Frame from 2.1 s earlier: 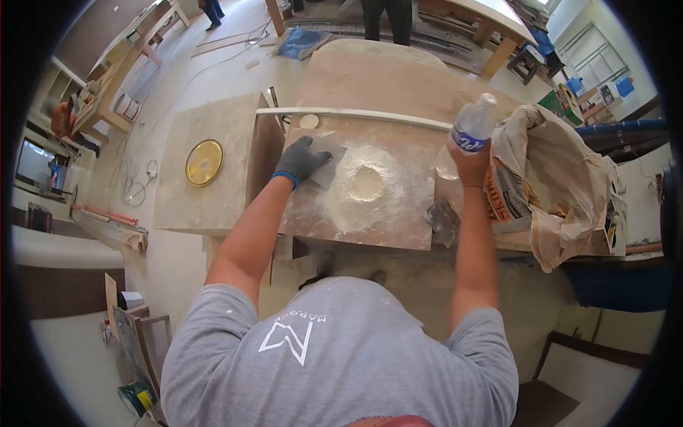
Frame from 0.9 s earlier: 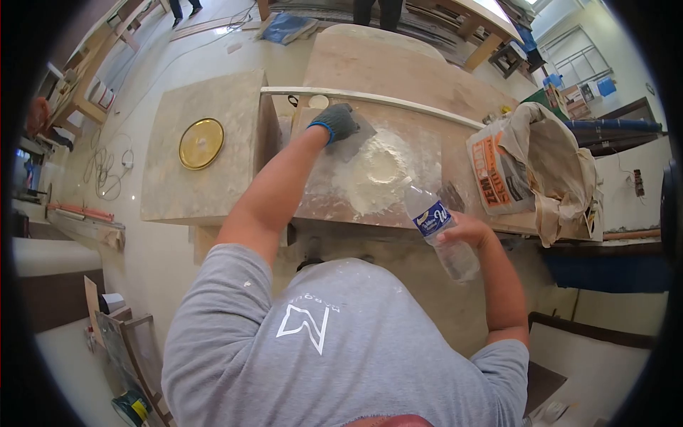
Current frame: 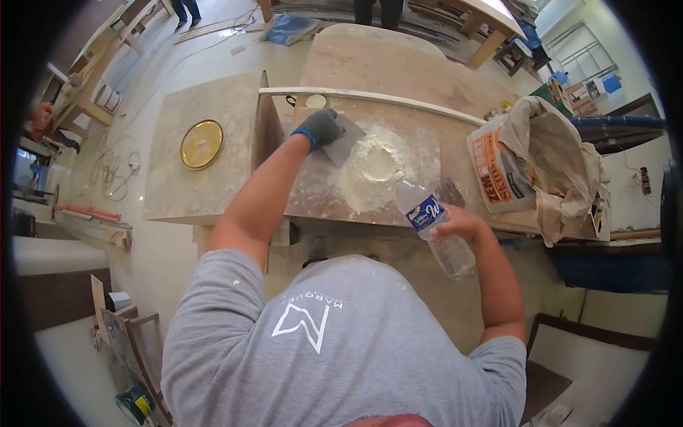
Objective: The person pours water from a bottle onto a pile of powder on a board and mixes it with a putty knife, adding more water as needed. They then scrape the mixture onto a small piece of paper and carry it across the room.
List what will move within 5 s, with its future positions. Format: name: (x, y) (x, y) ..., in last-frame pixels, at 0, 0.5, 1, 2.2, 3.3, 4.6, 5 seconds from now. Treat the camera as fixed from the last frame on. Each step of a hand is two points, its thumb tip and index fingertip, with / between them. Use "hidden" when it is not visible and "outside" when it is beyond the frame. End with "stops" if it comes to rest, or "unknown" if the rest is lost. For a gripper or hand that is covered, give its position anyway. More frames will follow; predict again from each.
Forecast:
clear plastic water bottle with blue label: (431, 221) (472, 154) (460, 153) (471, 152) (464, 153) stops
flat metal putty scraper: (344, 140) (354, 138) (338, 162) (393, 147) (399, 173) (331, 144) (391, 136)
left hand: (344, 131)/(335, 120) (353, 133)/(345, 119) (340, 171)/(326, 159) (387, 143)/(396, 138) (385, 173)/(392, 172) (334, 143)/(323, 136) (382, 132)/(388, 125)
right hand: (434, 232)/(423, 213) (455, 167)/(475, 142) (440, 162)/(472, 142) (458, 150)/(491, 134) (428, 184)/(456, 176) stops

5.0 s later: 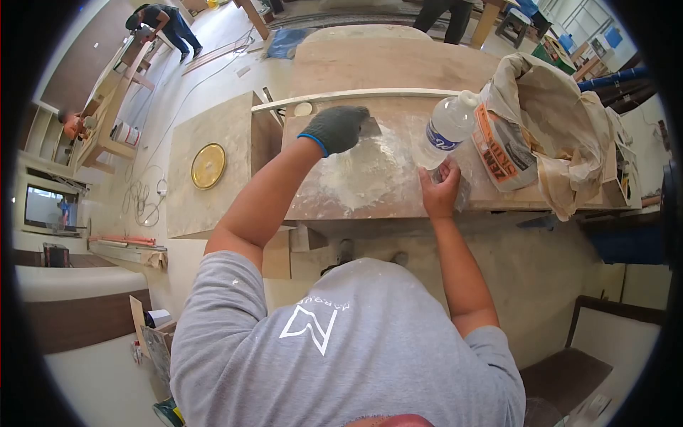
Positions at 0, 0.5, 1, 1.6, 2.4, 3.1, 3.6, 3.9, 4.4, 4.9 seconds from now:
clear plastic water bottle with blue label: (445, 131) (445, 131) (445, 131) (445, 131) (445, 131) (445, 131) (445, 124) (446, 128) (415, 203) (412, 207)
flat metal putty scraper: (368, 128) (392, 165) (326, 167) (324, 179) (377, 147) (358, 147) (356, 157) (351, 155) (304, 160) (310, 168)
left hand: (357, 126)/(363, 118) (382, 163)/(390, 166) (319, 172)/(320, 163) (305, 182)/(315, 175) (363, 146)/(377, 142) (348, 153)/(354, 145) (345, 161)/(354, 152) (340, 162)/(348, 151) (301, 161)/(300, 156) (306, 165)/(303, 157)
right hand: (420, 170)/(446, 158) (424, 169)/(445, 159) (424, 169)/(445, 158) (423, 170)/(444, 160) (423, 169)/(445, 160) (425, 168)/(447, 159) (424, 131)/(456, 108) (430, 135)/(450, 105) (406, 210)/(403, 182) (402, 215)/(404, 190)

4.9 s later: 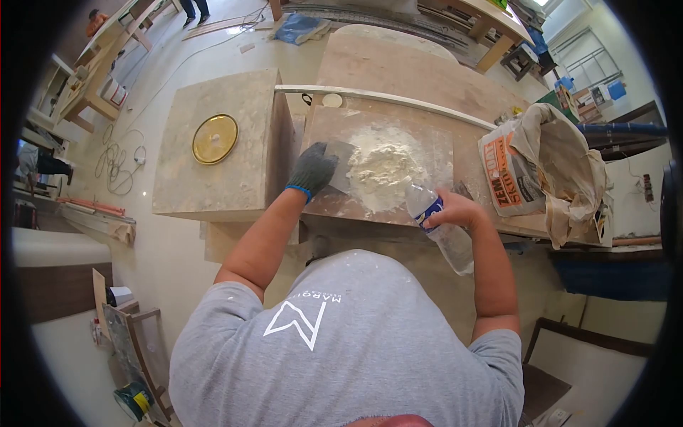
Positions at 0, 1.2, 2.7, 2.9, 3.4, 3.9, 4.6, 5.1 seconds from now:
clear plastic water bottle with blue label: (435, 219) (434, 224) (482, 191) (480, 191) (479, 194) (480, 193) (479, 191) (477, 183)
flat metal putty scraper: (339, 163) (348, 150) (427, 160) (419, 176) (403, 147) (366, 172) (396, 153) (392, 154)
left hand: (337, 159)/(332, 150) (348, 144)/(341, 136) (413, 152)/(424, 154) (409, 166)/(416, 167) (387, 156)/(389, 152) (360, 183)/(357, 180) (391, 157)/(388, 154) (380, 164)/(392, 156)
right hand: (429, 225)/(427, 202) (428, 231)/(428, 209) (466, 193)/(498, 176) (464, 195)/(497, 177) (461, 200)/(494, 180) (461, 201)/(492, 180) (459, 199)/(489, 180) (456, 191)/(485, 175)

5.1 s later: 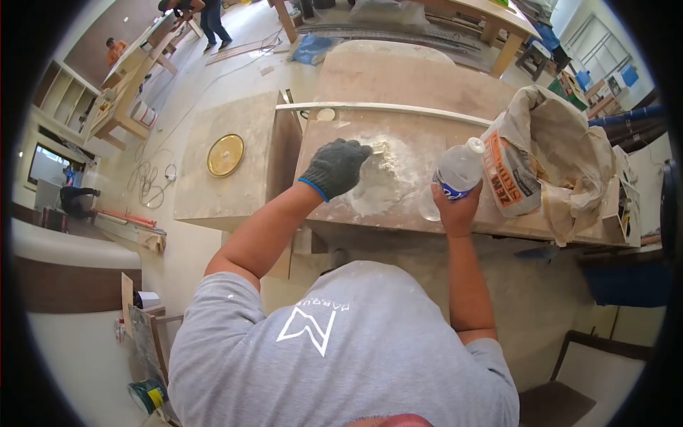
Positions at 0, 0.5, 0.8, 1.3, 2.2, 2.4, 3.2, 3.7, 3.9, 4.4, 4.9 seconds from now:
clear plastic water bottle with blue label: (455, 177) (443, 174) (419, 196) (417, 219) (448, 192) (470, 145) (479, 118) stops
flat metal putty scraper: (367, 157) (376, 151) (362, 157) (325, 149) (355, 133) (375, 143) (332, 163) (350, 195) (371, 150) (361, 157) (360, 154)
flat metal putty scraper: (449, 195) (449, 195) (449, 195) (449, 195) (449, 195) (449, 195) (449, 195) (461, 198) (469, 201) (451, 229) (385, 184)
left hand: (356, 166)/(368, 158) (358, 154)/(366, 149) (348, 158)/(357, 153) (317, 154)/(317, 147) (355, 134)/(352, 129) (369, 143)/(367, 137) (338, 155)/(333, 146) (346, 187)/(350, 185) (372, 161)/(371, 154) (357, 158)/(362, 152) (349, 168)/(349, 158)
right hand: (433, 186)/(465, 168) (429, 183)/(453, 157) (411, 206)/(423, 181) (409, 224)/(420, 205) (441, 202)/(455, 172) (455, 148)/(482, 130) (460, 127)/(488, 127) (457, 208)/(470, 187) (464, 202)/(471, 197) (458, 226)/(457, 220) (397, 182)/(398, 178)

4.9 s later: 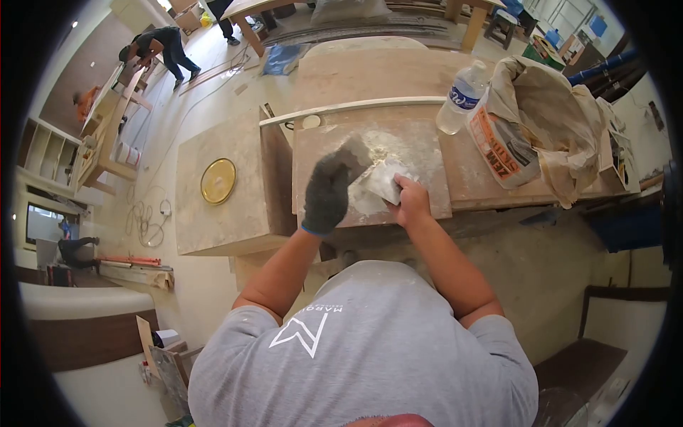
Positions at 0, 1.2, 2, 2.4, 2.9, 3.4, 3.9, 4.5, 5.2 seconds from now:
flat metal putty scraper: (354, 156) (341, 182) (373, 166) (381, 134) (404, 159) (396, 182) (317, 179) (347, 160) (353, 153)
flat metal putty scraper: (386, 181) (361, 184) (409, 200) (431, 195) (436, 198) (438, 194) (432, 197) (433, 200) (437, 196)
left hand: (346, 172)/(344, 162) (344, 169)/(338, 175) (365, 178)/(372, 170) (371, 136)/(374, 131) (393, 153)/(401, 152) (387, 175)/(391, 175) (323, 183)/(314, 179) (341, 175)/(335, 170) (359, 162)/(354, 154)
right hand: (395, 176)/(395, 172) (386, 168)/(379, 166) (419, 188)/(417, 180) (445, 190)/(442, 184) stops

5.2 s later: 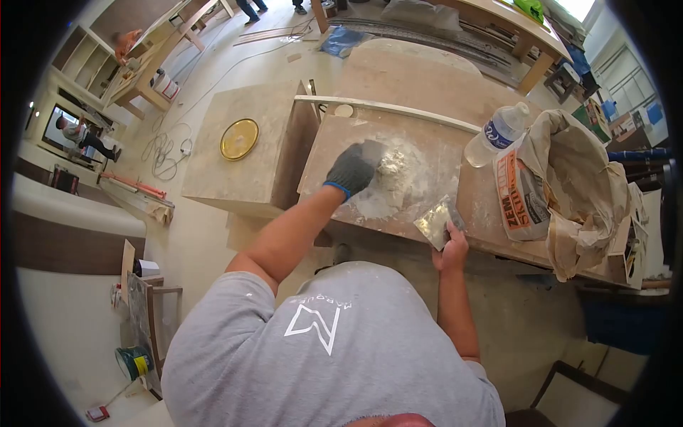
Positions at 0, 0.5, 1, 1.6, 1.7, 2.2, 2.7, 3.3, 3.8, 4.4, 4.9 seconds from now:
flat metal putty scraper: (371, 154) (379, 145) (378, 166) (372, 177) (373, 151) (378, 179) (392, 165) (349, 205) (394, 183) (419, 165) (379, 182)
left hand: (374, 164)/(373, 155) (371, 142)/(376, 137) (370, 164)/(373, 160) (371, 181)/(368, 170) (376, 159)/(378, 149) (372, 184)/(380, 179) (381, 162)/(390, 159) (342, 206)/(343, 201) (377, 185)/(389, 183) (409, 164)/(417, 164) (377, 173)/(379, 176)

